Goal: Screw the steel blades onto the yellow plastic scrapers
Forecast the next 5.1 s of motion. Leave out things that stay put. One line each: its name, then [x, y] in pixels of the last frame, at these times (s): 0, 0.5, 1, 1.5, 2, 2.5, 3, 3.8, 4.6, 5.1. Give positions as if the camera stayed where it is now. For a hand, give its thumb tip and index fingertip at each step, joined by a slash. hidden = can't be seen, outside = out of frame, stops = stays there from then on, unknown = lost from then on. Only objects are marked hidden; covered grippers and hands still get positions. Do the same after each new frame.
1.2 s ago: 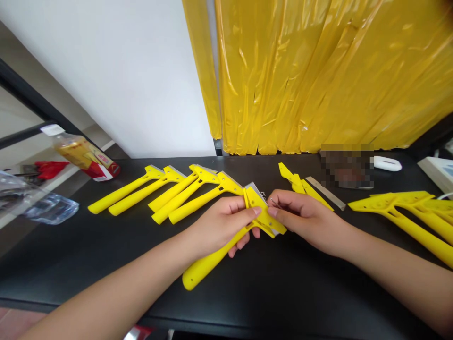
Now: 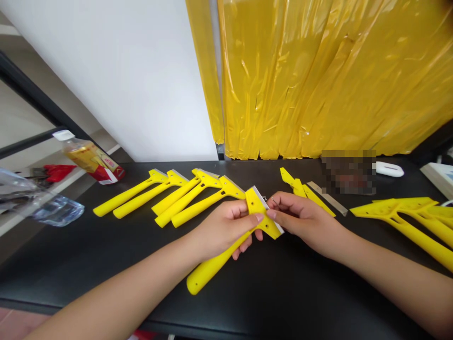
yellow plastic scraper with steel blade: [242, 236] [242, 239] [245, 220] [250, 214] [242, 234] [226, 215] [238, 229] [238, 228] [224, 216] [224, 215]
small screwdriver with dark handle: hidden hidden hidden [293, 211] [300, 204] [287, 232] [305, 201] [313, 202] [293, 201] [297, 191]
left hand: [269, 214]/[262, 227] [269, 217]/[261, 227] [264, 215]/[255, 227] [252, 223]/[260, 215] [271, 211]/[265, 215] [248, 185]/[243, 196] [259, 197]/[258, 207] [265, 204]/[264, 219] [248, 188]/[241, 207] [247, 186]/[240, 204]
right hand: [265, 211]/[271, 220] [268, 213]/[279, 228] [272, 214]/[278, 227] [276, 214]/[286, 240] [274, 215]/[280, 223] [271, 230]/[263, 231] [271, 210]/[278, 219] [283, 207]/[286, 222] [285, 205]/[276, 193] [294, 195]/[289, 188]

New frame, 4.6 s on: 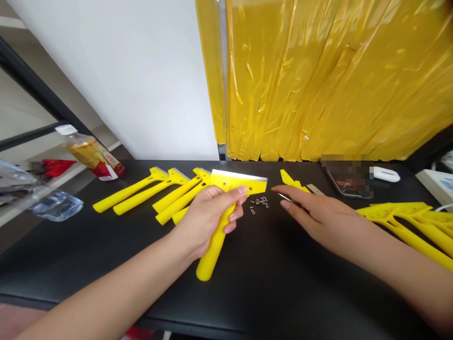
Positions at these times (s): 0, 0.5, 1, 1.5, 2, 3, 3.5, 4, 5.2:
small screwdriver with dark handle: [293, 202] [297, 192] [279, 206] [277, 206] [285, 206] [284, 207] [283, 207] [288, 201] [288, 208]
right hand: [285, 205]/[276, 193] [294, 196]/[289, 189] [278, 207]/[277, 208] [276, 210]/[273, 209] [286, 207]/[282, 209] [284, 206]/[282, 210] [284, 207]/[281, 209] [286, 201]/[286, 204] [286, 204]/[288, 211]

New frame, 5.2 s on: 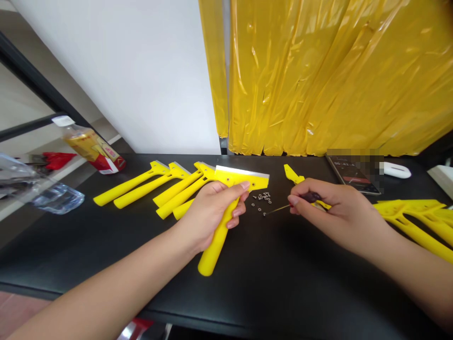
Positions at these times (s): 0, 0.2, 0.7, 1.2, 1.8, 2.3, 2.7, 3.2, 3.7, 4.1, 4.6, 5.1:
yellow plastic scraper with steel blade: [228, 211] [228, 211] [229, 211] [228, 213] [232, 223] [233, 225] [234, 225] [233, 225] [231, 218] [229, 207] stops
small screwdriver with dark handle: [293, 204] [293, 203] [292, 206] [300, 200] [312, 192] [311, 193] [307, 195] [307, 196] [298, 207] stops
small silver screw: [265, 214] [264, 215] [263, 219] [268, 214] [264, 201] [264, 203] [264, 205] [263, 204] [258, 194] [253, 189] stops
left hand: [254, 188]/[248, 197] [253, 188]/[247, 198] [256, 188]/[248, 199] [255, 190]/[248, 199] [261, 203]/[253, 208] [263, 204]/[256, 210] [263, 205]/[256, 211] [261, 205]/[256, 212] [256, 194]/[246, 211] [251, 190]/[237, 215] [249, 187]/[234, 213] [249, 190]/[233, 214]
right hand: [291, 199]/[292, 207] [289, 196]/[292, 205] [288, 201]/[291, 207] [298, 193]/[301, 201] [312, 185]/[311, 191] [309, 188]/[308, 190] [305, 189]/[304, 193] [308, 191]/[307, 194] [303, 217]/[303, 212] [302, 214]/[306, 211] [302, 212]/[306, 204] [304, 212]/[308, 208]

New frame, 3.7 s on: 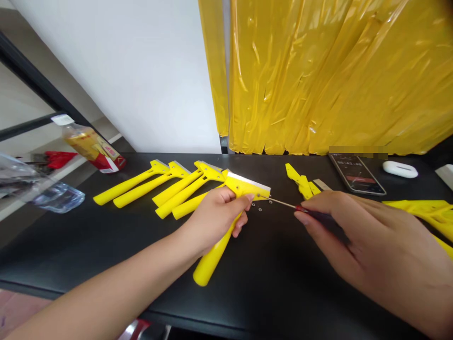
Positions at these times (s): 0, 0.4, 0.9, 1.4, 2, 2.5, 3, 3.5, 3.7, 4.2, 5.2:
yellow plastic scraper with steel blade: [231, 219] [228, 208] [228, 208] [229, 207] [227, 207] [228, 204] [226, 199] [228, 198] [231, 199] [266, 244] [259, 235]
small screwdriver with dark handle: [300, 209] [297, 206] [298, 203] [299, 205] [295, 206] [293, 209] [290, 206] [269, 226] [278, 221] [311, 202] [308, 199]
small silver screw: [258, 195] [254, 190] [253, 189] [255, 190] [252, 188] [252, 188] [248, 178] [256, 175] [262, 177] [300, 248] [293, 240]
left hand: [257, 195]/[246, 211] [251, 190]/[237, 216] [249, 187]/[234, 214] [250, 190]/[233, 215] [249, 189]/[232, 214] [248, 188]/[230, 214] [238, 174]/[237, 185] [243, 168]/[241, 180] [248, 173]/[250, 186] [285, 227]/[284, 246] [281, 220]/[273, 228]
right hand: [305, 219]/[305, 214] [304, 216]/[308, 212] [304, 214]/[308, 206] [306, 214]/[311, 209] [301, 215]/[305, 214] [293, 214]/[301, 226] [282, 213]/[285, 219] [268, 217]/[265, 222] [272, 204]/[273, 210] [282, 208]/[277, 224] [286, 207]/[264, 210]

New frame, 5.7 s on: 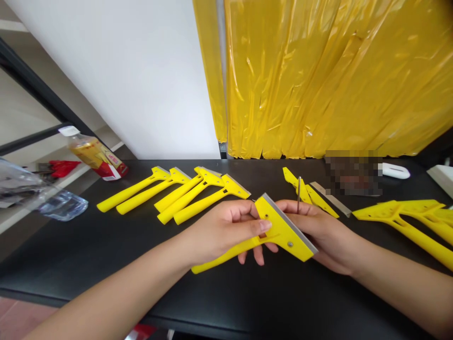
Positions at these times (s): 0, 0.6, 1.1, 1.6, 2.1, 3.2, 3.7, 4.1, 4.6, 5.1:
yellow plastic scraper with steel blade: [258, 239] [265, 248] [261, 243] [257, 237] [253, 232] [255, 234] [264, 247] [261, 244] [250, 229] [250, 227]
small screwdriver with dark handle: [298, 202] [299, 208] [287, 203] [284, 203] [280, 203] [284, 202] [279, 203] stops
small silver screw: [290, 245] [297, 260] [292, 253] [287, 243] [281, 236] [282, 241] [294, 256] [293, 253] [277, 231] [276, 231]
left hand: [278, 224]/[273, 231] [283, 232]/[277, 242] [280, 228]/[273, 236] [277, 223]/[269, 232] [273, 217]/[263, 227] [274, 223]/[265, 229] [281, 230]/[276, 239] [279, 226]/[274, 237] [270, 214]/[259, 225] [269, 214]/[259, 224]
right hand: [275, 213]/[263, 218] [275, 217]/[268, 227] [278, 213]/[271, 222] [277, 211]/[265, 215] [276, 210]/[260, 213] [278, 208]/[273, 226] [271, 219]/[259, 222] [274, 219]/[263, 224] [277, 211]/[260, 217] [280, 210]/[261, 215]

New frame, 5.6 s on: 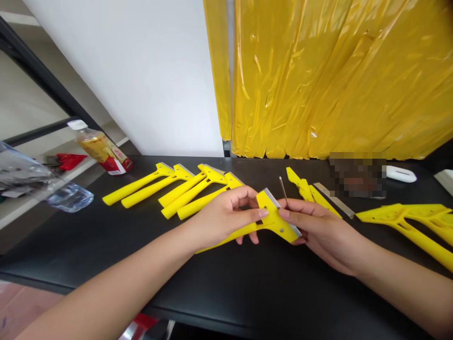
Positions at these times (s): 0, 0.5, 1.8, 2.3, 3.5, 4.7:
yellow plastic scraper with steel blade: [258, 225] [229, 192] [229, 193] [230, 194] [247, 220] [250, 226]
small screwdriver with dark handle: [287, 201] [290, 189] [289, 194] [291, 192] [313, 190] [305, 194]
small silver screw: [282, 230] [253, 175] [252, 175] [254, 177] [274, 219] [279, 227]
small silver screw: hidden hidden hidden [269, 198] [264, 201] [260, 203]
left hand: [279, 214]/[266, 214] [239, 172]/[230, 177] [236, 170]/[229, 177] [237, 171]/[233, 176] [261, 199]/[256, 206] [264, 206]/[258, 212]
right hand: [279, 211]/[268, 213] [283, 197]/[277, 179] [286, 196]/[285, 195] [288, 191]/[288, 190] [317, 186]/[315, 186] [305, 196]/[305, 189]

